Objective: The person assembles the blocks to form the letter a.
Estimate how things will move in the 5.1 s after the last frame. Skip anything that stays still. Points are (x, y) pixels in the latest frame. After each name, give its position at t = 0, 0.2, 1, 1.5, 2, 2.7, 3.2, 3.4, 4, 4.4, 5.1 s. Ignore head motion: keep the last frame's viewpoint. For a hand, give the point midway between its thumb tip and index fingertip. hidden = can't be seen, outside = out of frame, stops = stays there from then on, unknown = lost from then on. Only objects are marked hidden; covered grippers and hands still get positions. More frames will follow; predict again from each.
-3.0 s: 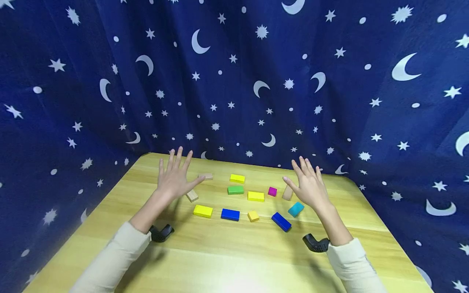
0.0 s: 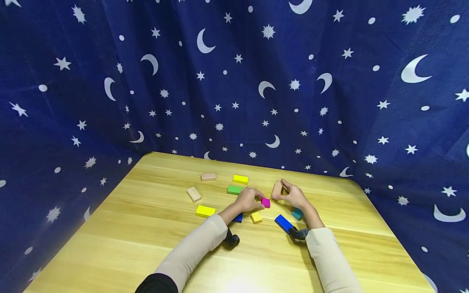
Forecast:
plain wooden block: (277, 190) (270, 192) (268, 192) stops
yellow rectangular block: (258, 200) (258, 200) (258, 200) (258, 200) (258, 200) (258, 200) (248, 201) (249, 202) (254, 211) (258, 217) (267, 216)
small orange-yellow block: (256, 217) (256, 217) (256, 217) (256, 217) (256, 217) (256, 217) (256, 217) (256, 217) (260, 221) (266, 225) (275, 226)
left hand: (271, 204) (269, 208) (269, 207) (269, 207) (269, 207) (260, 207) (251, 203) (253, 205) (259, 216) (262, 221) (269, 220)
right hand: (284, 188) (277, 191) (274, 194) (273, 194) stops

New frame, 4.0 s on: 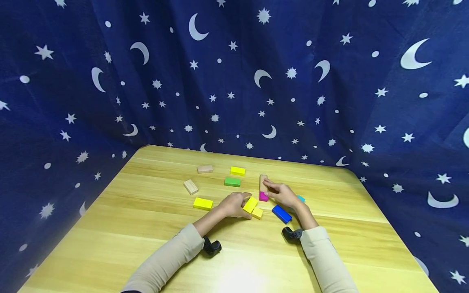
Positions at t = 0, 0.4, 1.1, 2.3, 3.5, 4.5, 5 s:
yellow rectangular block: (251, 204) (254, 210) (263, 209) (263, 207) (261, 212) stops
small orange-yellow block: (257, 212) (263, 216) (273, 217) stops
left hand: (257, 208) (259, 212) (266, 211) (268, 209) (253, 202) (259, 203) (260, 204)
right hand: (269, 188) (270, 188) (270, 189) (270, 196) (265, 201) stops

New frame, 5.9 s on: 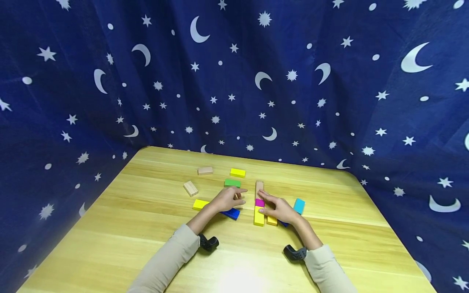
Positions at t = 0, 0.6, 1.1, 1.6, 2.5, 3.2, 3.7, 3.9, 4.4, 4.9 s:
blue rectangular block: (232, 213) (231, 212) (239, 200) (242, 208) (240, 214) stops
green rectangular block: (232, 183) (232, 183) (232, 183) (232, 183) (233, 183) (241, 197) (245, 204) stops
left hand: (251, 199) (233, 215) (241, 203) (244, 211) (238, 183) (246, 199) (250, 206) (251, 206) (252, 206) (245, 178)

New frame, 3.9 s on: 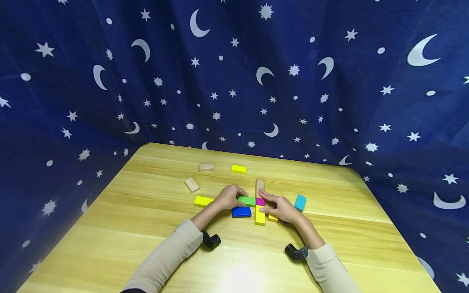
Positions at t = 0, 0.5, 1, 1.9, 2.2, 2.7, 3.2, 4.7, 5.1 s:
yellow rectangular block: (239, 169) (239, 169) (239, 169) (239, 169) (239, 172) (245, 181) stops
plain wooden block: (206, 167) (206, 167) (206, 167) (206, 167) (206, 167) (206, 167) (206, 167) (207, 166) (216, 170)
left hand: (252, 203) (253, 203) (247, 175) (243, 169) (243, 173) (249, 181) (252, 182) (213, 166) (222, 171)

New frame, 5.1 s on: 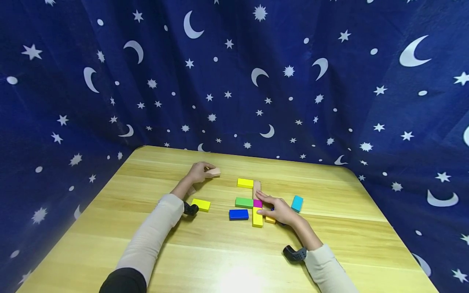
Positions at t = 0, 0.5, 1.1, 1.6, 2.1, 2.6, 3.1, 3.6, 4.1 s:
blue rectangular block: (239, 214) (239, 214) (239, 214) (239, 214) (239, 214) (238, 216) (223, 195) (227, 200) (227, 201)
plain wooden block: (213, 172) (230, 181) stops
left hand: (218, 173) (235, 181) (237, 181) (235, 180) (243, 210) (240, 216) (225, 196) (228, 202) (229, 202)

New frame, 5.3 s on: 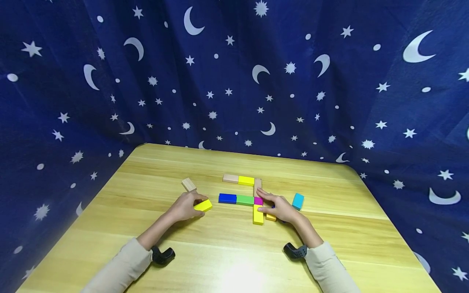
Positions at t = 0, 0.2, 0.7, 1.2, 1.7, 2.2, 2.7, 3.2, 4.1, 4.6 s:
yellow rectangular block: (203, 206) (203, 207) (203, 210) (210, 208) stops
plain wooden block: (189, 185) (189, 185) (189, 185) (189, 185) (189, 185) (189, 185) (189, 185) (189, 185) (191, 208) (190, 211)
left hand: (210, 209) (212, 210) (207, 213) (215, 210) (217, 209) (217, 209) (217, 207) (196, 186) (197, 209) (195, 213)

